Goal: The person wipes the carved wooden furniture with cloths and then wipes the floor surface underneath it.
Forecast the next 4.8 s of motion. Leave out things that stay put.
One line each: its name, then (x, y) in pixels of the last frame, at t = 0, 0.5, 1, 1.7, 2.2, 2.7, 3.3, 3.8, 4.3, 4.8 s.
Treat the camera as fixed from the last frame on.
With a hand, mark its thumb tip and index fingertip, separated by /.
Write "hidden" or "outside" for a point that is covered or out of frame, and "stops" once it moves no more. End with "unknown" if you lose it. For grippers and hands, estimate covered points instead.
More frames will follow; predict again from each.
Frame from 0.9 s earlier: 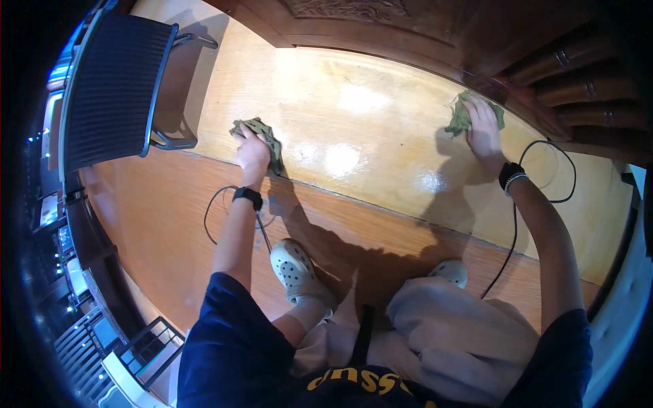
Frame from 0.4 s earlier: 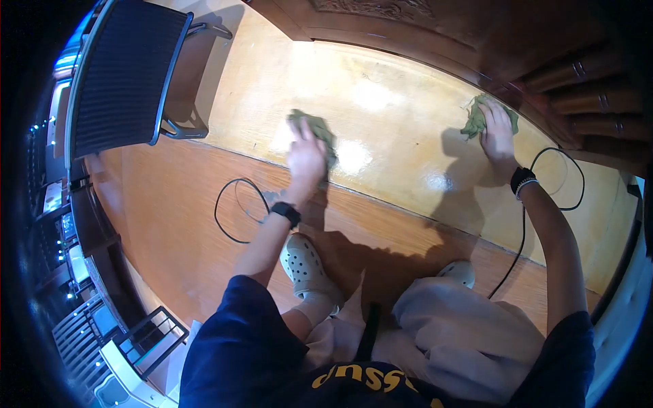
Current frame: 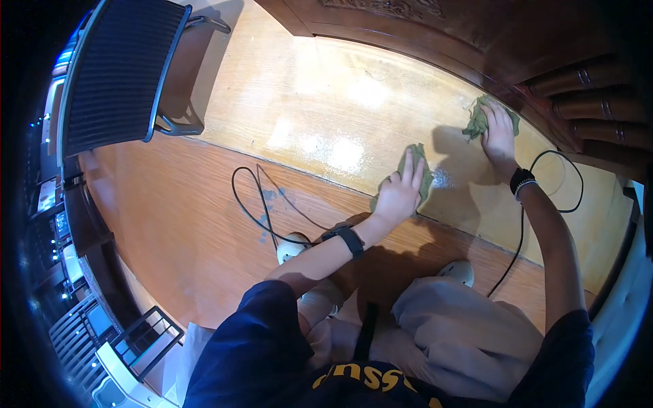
olive green cloth: (410, 178) (418, 175) (426, 141) (416, 153) (426, 199) (376, 100) (425, 155) (422, 154) (420, 100) (424, 184)
left hand: (411, 189)/(415, 156) (416, 189)/(424, 155) (430, 151)/(433, 117) (418, 164)/(420, 128) (422, 210)/(430, 177) (383, 93)/(372, 66) (424, 158)/(429, 125) (422, 161)/(424, 129) (426, 95)/(413, 65) (423, 196)/(424, 161)

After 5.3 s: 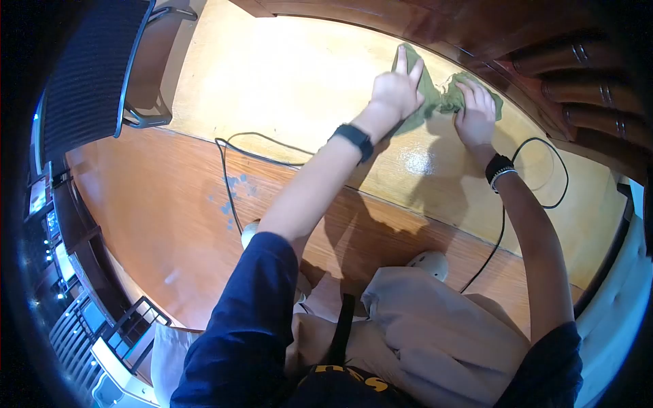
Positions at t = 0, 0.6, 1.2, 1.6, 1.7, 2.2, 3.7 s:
olive green cloth: (412, 90) (401, 156) (421, 84) (411, 102) (405, 129) (400, 200) (255, 148)
left hand: (417, 95)/(417, 61) (398, 171)/(401, 131) (430, 91)/(425, 51) (415, 116)/(411, 78) (406, 148)/(405, 110) (392, 214)/(409, 186) (252, 146)/(245, 119)

